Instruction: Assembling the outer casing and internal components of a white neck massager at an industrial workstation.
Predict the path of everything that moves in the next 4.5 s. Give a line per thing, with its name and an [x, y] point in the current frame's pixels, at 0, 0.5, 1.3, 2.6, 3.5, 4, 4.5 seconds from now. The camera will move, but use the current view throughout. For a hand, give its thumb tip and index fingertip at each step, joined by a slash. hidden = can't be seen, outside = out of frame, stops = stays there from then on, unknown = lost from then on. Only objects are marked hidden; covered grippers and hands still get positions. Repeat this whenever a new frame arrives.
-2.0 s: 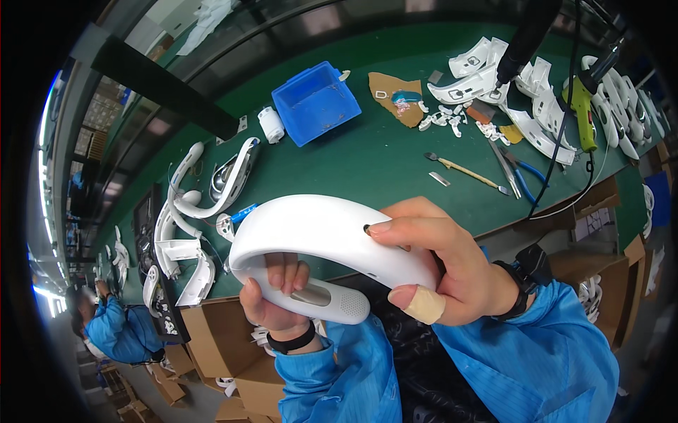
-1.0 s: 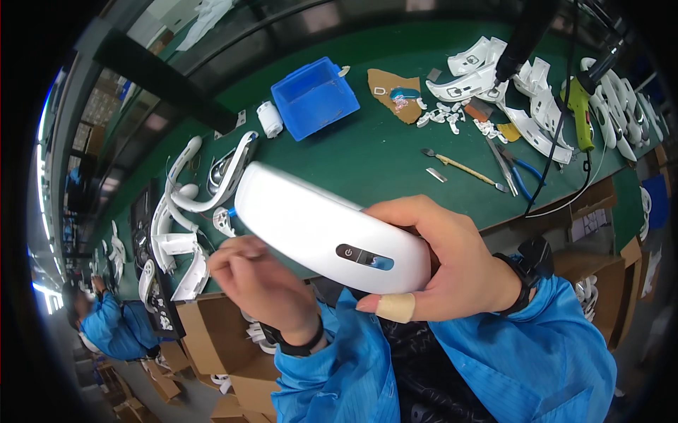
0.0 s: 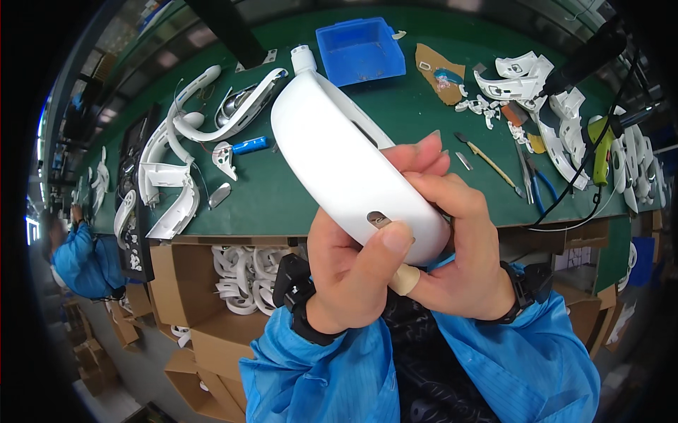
white U-shaped neck massager: [334, 164] [330, 170] [327, 167] [351, 149] [341, 146] [334, 147] [333, 150]
left hand: [400, 232]/[399, 143] [398, 248]/[392, 140] [393, 236]/[381, 134] [407, 284]/[428, 137] [386, 241]/[387, 101] [387, 216]/[379, 106] [386, 220]/[376, 109]
right hand: [380, 258]/[411, 180] [378, 264]/[411, 183] [376, 260]/[406, 179] [407, 248]/[405, 208] [407, 253]/[389, 197] [390, 248]/[379, 192] [393, 239]/[382, 190]

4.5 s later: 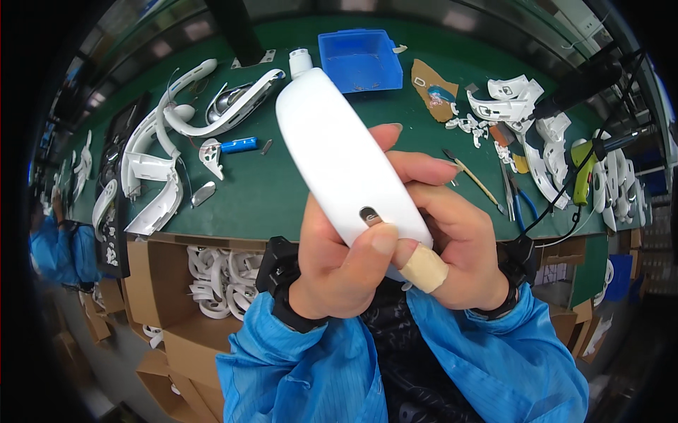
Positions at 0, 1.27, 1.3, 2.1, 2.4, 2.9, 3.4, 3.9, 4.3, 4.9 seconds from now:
white U-shaped neck massager: [339, 157] [371, 152] [375, 152] [370, 102] [369, 116] [370, 126] [369, 129] [363, 147] [349, 168] [339, 196]
left hand: [395, 230]/[383, 121] [441, 243]/[408, 112] [442, 247]/[410, 114] [281, 178]/[308, 146] [284, 189]/[308, 154] [266, 199]/[289, 155] [257, 206]/[283, 155] [244, 213]/[275, 158] [225, 225]/[279, 218] [222, 230]/[276, 186]
right hand: [389, 249]/[380, 200] [409, 264]/[401, 196] [411, 269]/[407, 195] [436, 211]/[462, 135] [425, 217]/[448, 144] [430, 225]/[456, 153] [433, 238]/[462, 160] [434, 252]/[477, 159] [429, 265]/[481, 173] [411, 282]/[479, 186]

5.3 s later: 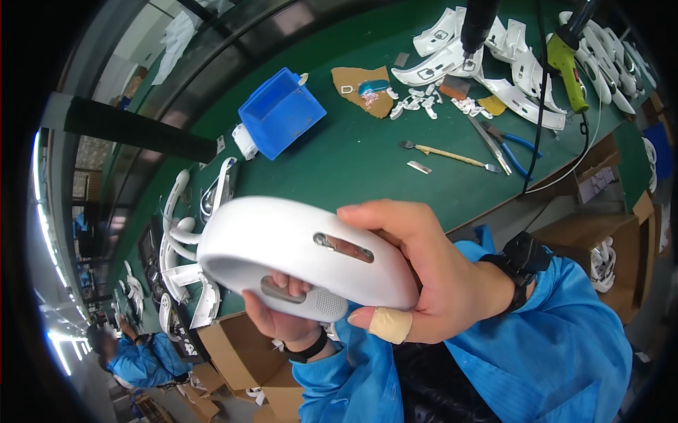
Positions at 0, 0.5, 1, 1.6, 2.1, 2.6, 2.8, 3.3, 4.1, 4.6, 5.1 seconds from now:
white U-shaped neck massager: [281, 239] [280, 238] [281, 248] [274, 270] [271, 274] [270, 290] [270, 297] [267, 307] [254, 267] [273, 254] [276, 254]
left hand: [235, 298]/[264, 262] [258, 273]/[282, 237] [273, 276]/[291, 236] [264, 277]/[279, 239] [250, 289]/[268, 249] [242, 321]/[237, 264] [241, 326]/[236, 268] [229, 342]/[220, 286] [227, 317]/[238, 276] [239, 297]/[258, 257] [244, 295]/[262, 256]
right hand: [362, 321]/[350, 214] [349, 334]/[321, 217] [349, 351]/[308, 242] [351, 364]/[304, 288] [350, 367]/[301, 296] [369, 342]/[329, 282] [370, 344]/[330, 286] [372, 336]/[336, 283] [361, 336]/[323, 258] [340, 281]/[314, 280] [349, 291]/[321, 280]

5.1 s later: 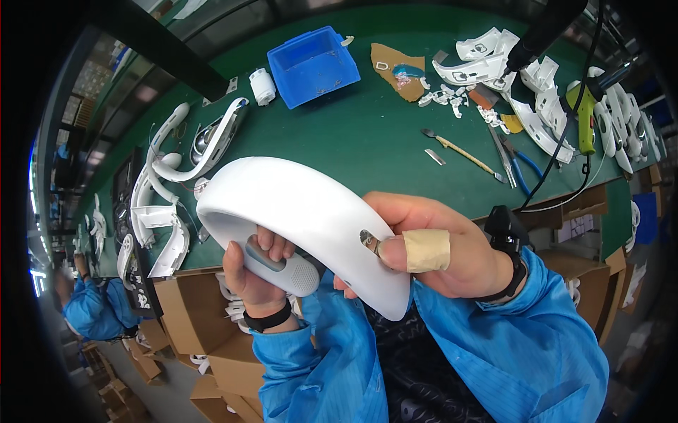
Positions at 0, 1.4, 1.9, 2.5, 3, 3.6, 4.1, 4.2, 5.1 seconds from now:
white U-shaped neck massager: [281, 201] [278, 205] [290, 198] [292, 188] [298, 173] [302, 173] [296, 187] [294, 188] [302, 195]
left hand: [224, 245]/[253, 206] [224, 245]/[257, 211] [246, 233]/[282, 207] [240, 234]/[272, 193] [254, 220]/[289, 196] [256, 218]/[294, 206] [251, 232]/[288, 204] [252, 238]/[285, 208] [245, 238]/[282, 201]
right hand: [379, 249]/[332, 238] [368, 263]/[321, 248] [349, 235]/[328, 245] [380, 220]/[326, 222] [364, 244]/[317, 203] [366, 259]/[316, 197] [359, 289]/[308, 215] [358, 296]/[306, 219] [379, 179]/[384, 256]

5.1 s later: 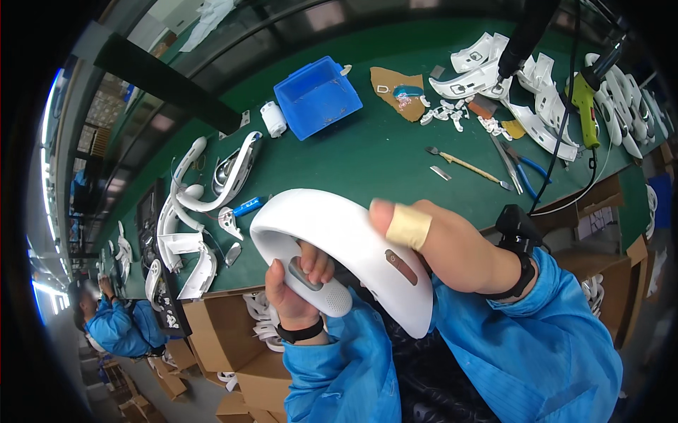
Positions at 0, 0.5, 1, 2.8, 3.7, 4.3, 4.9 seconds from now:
white U-shaped neck massager: [316, 222] [299, 203] [314, 165] [295, 259] [296, 250] [300, 202] [308, 184]
left hand: [267, 262]/[300, 227] [258, 258]/[283, 222] [267, 284]/[272, 222] [273, 280]/[288, 245] [272, 279]/[280, 242] [294, 280]/[280, 231] [293, 284]/[278, 231]
right hand: [377, 205]/[390, 273] [377, 233]/[352, 232] [396, 245]/[395, 185] [379, 327]/[352, 263] [383, 310]/[343, 263] [401, 279]/[383, 206] [409, 265]/[396, 184]

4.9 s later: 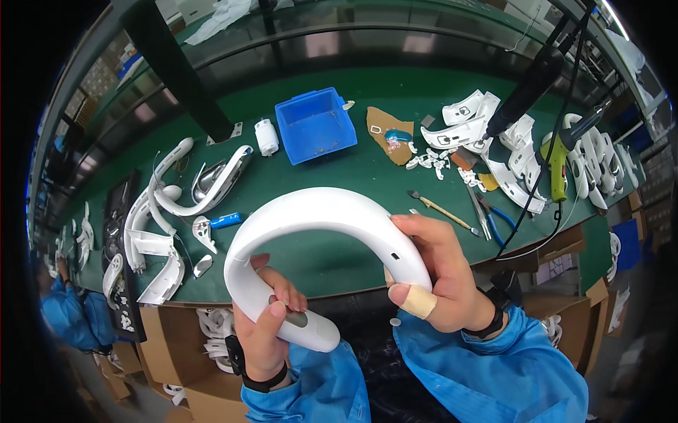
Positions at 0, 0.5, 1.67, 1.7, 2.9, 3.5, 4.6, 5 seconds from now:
white U-shaped neck massager: [307, 209] [301, 209] [271, 252] [272, 252] [374, 211] [369, 213] [369, 221] [368, 210]
black electric screwdriver: [527, 91] [527, 91] [527, 91] [527, 91] [527, 93] [434, 173] [409, 195] [435, 193]
left hand: [278, 304]/[263, 251] [275, 306]/[260, 251] [223, 290]/[237, 197] [233, 272]/[239, 189] [372, 166]/[364, 147] [379, 159]/[370, 150] [383, 165]/[375, 150] [380, 165]/[374, 149]
right hand: [393, 295]/[392, 222] [393, 293]/[391, 218] [414, 234]/[382, 214] [413, 233]/[380, 222] [521, 84]/[532, 75] [542, 184]/[418, 129] [489, 234]/[398, 183] [490, 242]/[398, 184]

